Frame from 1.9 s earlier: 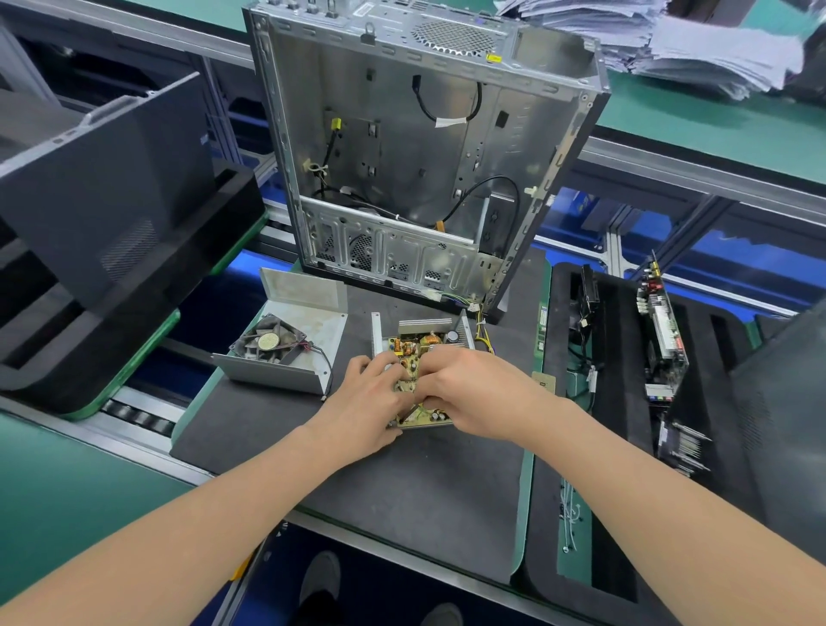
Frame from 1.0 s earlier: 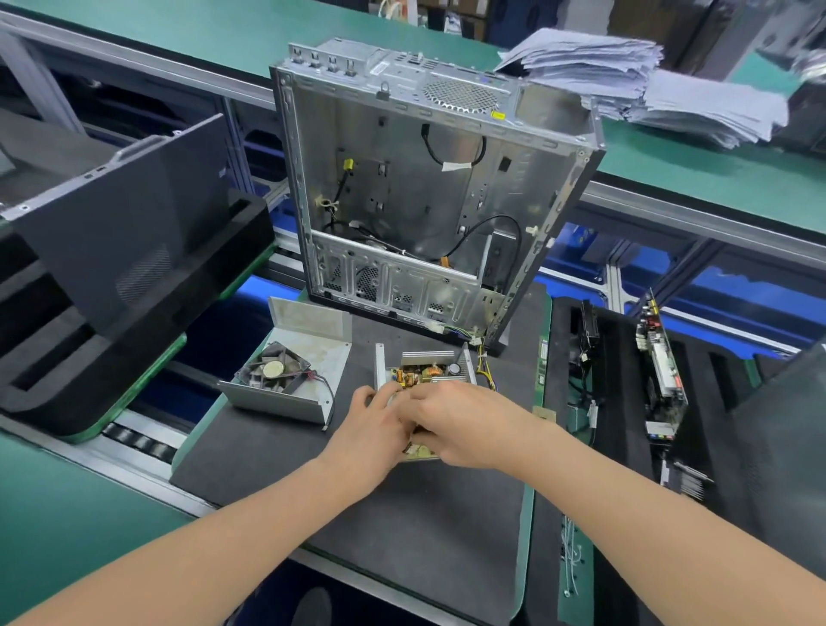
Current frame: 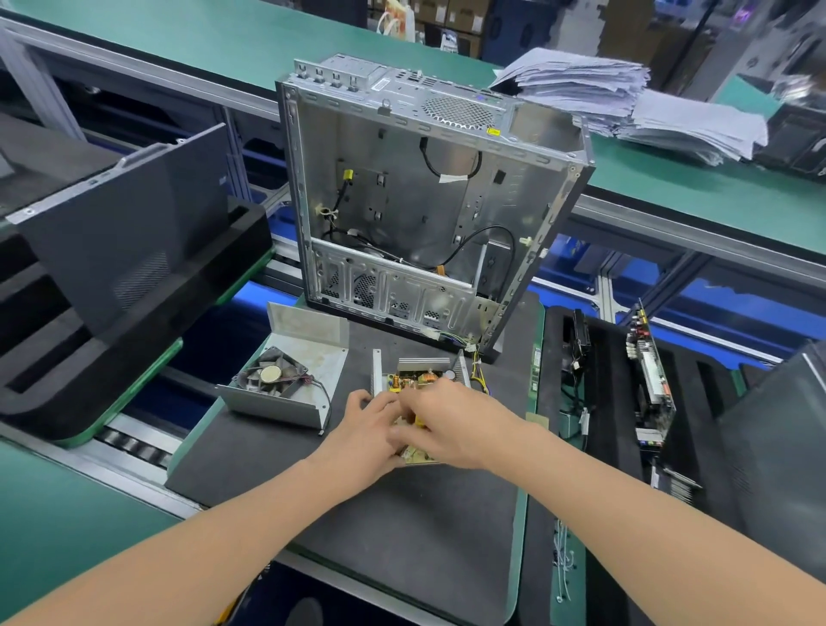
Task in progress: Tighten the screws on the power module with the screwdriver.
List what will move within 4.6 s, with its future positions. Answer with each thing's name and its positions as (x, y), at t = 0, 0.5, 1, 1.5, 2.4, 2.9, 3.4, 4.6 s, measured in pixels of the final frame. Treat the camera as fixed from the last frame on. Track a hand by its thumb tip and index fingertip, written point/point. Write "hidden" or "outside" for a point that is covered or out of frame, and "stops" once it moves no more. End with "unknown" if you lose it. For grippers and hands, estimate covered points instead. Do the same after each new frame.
yellow and black screwdriver: (408, 418) (409, 431) (409, 445) hidden hidden hidden hidden hidden
left hand: (412, 450)/(402, 441) (382, 452)/(384, 429) (386, 502)/(393, 463) (394, 487)/(400, 459) (374, 517)/(380, 476) (390, 469)/(386, 454) (384, 458)/(381, 452) (384, 461)/(381, 455)
right hand: (395, 429)/(410, 416) (398, 433)/(406, 431) (403, 441)/(403, 432) (399, 443)/(399, 432) (406, 441)/(396, 433) (398, 430)/(400, 420) stops

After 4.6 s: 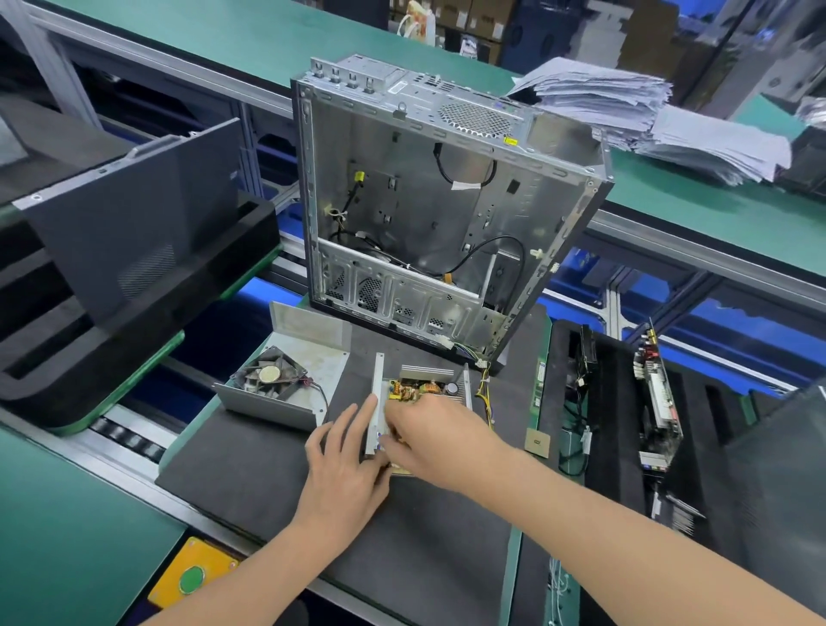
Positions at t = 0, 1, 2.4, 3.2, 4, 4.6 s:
left hand: (379, 470)/(376, 464) (383, 459)/(383, 455) (378, 480)/(376, 472) (381, 476)/(391, 445) (378, 468)/(373, 466) (386, 468)/(383, 465)
right hand: (383, 431)/(400, 427) (395, 454)/(387, 446) (386, 434)/(393, 430) (394, 465)/(375, 454) (386, 430)/(386, 408) (396, 437)/(403, 434)

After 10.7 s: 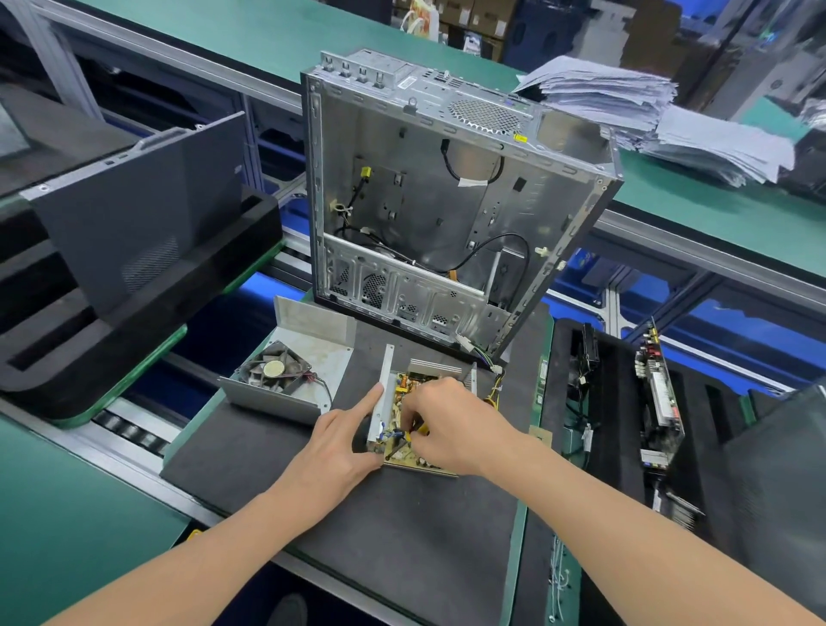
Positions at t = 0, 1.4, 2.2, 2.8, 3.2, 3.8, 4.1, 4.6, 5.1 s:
yellow and black screwdriver: (416, 426) (405, 423) (573, 441) (497, 532) stops
small screw: hidden hidden hidden hidden hidden hidden hidden (574, 446) (501, 390)
left hand: (380, 448)/(367, 381) (374, 463)/(369, 468) (498, 433)/(488, 439) (512, 460)/(522, 478) (524, 468)/(543, 486) (528, 463)/(549, 469) (522, 457)/(543, 455) (575, 456)/(589, 445) (499, 397)/(501, 392)
right hand: (421, 428)/(404, 425) (412, 426)/(399, 429) (576, 450)/(571, 443) (484, 512)/(506, 511) (629, 532)/(619, 522) (575, 537)/(568, 534) (586, 545)/(574, 534) (583, 451)/(575, 460) (501, 393)/(492, 403)

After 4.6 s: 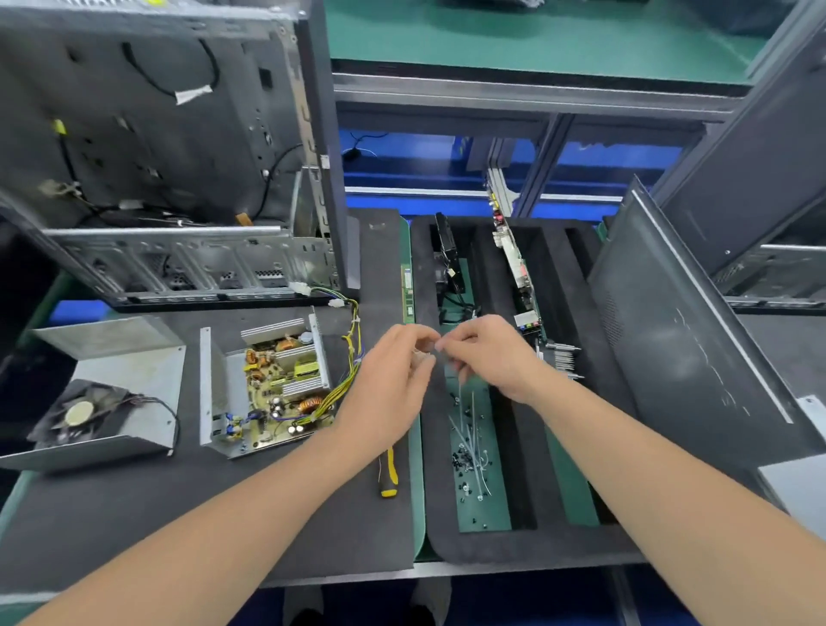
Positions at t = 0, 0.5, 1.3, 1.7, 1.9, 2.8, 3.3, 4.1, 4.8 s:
yellow and black screwdriver: (387, 465) (387, 465) (382, 377) (333, 355) (332, 354) (322, 356) (333, 350) (437, 342) (404, 323)
small screw: (436, 345) (315, 328) (299, 327) (293, 326) (287, 325) (273, 344) (278, 332) (394, 301) (363, 274)
left hand: (427, 358)/(436, 340) (313, 338)/(313, 331) (281, 339)/(285, 338) (282, 332)/(290, 329) (276, 329)/(284, 327) (268, 340)/(268, 344) (256, 316)/(272, 330) (373, 393)/(360, 386) (315, 357)/(301, 352)
right hand: (444, 346)/(441, 357) (317, 331)/(314, 345) (379, 380)/(382, 388) (336, 357)/(326, 353) (338, 358)/(326, 355) (322, 359)/(319, 349) (336, 353)/(329, 348) (440, 349)/(432, 345) (414, 333)/(405, 330)

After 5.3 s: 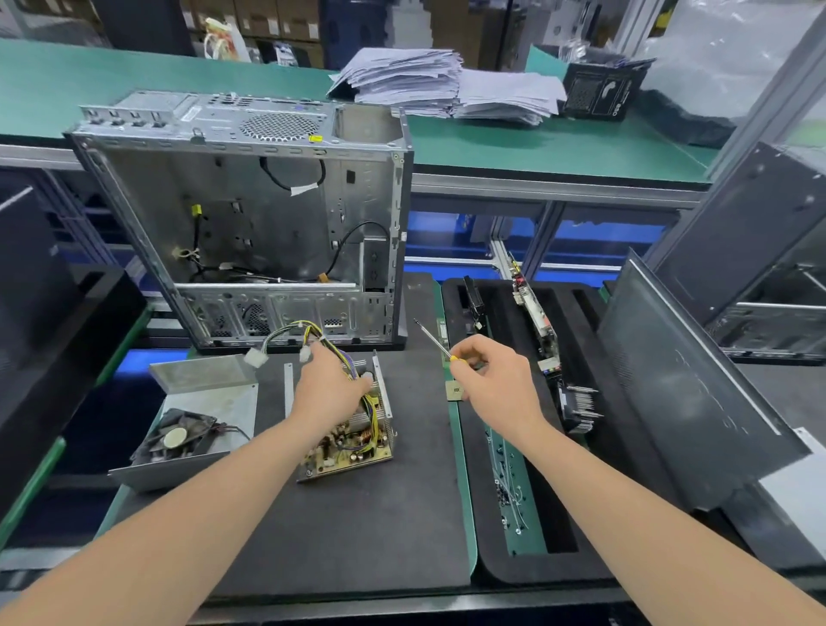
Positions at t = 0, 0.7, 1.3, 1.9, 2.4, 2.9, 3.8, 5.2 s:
yellow and black screwdriver: (453, 358) (448, 363) (445, 375) (437, 394) (419, 388) (394, 409) (395, 417) (385, 418)
small screw: (417, 323) (411, 331) (396, 354) (392, 408) (389, 419) hidden hidden hidden
left hand: (367, 376)/(327, 356) (389, 412)/(377, 390) (382, 399)/(371, 396) (379, 403)/(374, 386) (354, 412)/(375, 401) (358, 447)/(367, 435) (358, 453)/(361, 447) (394, 465)/(391, 465)
right hand: (459, 366)/(451, 364) (454, 370)/(446, 367) (448, 379)/(438, 379) (445, 398)/(441, 392) (425, 389)/(412, 389) (396, 414)/(386, 414) (397, 420)/(387, 420) (382, 423)/(379, 415)

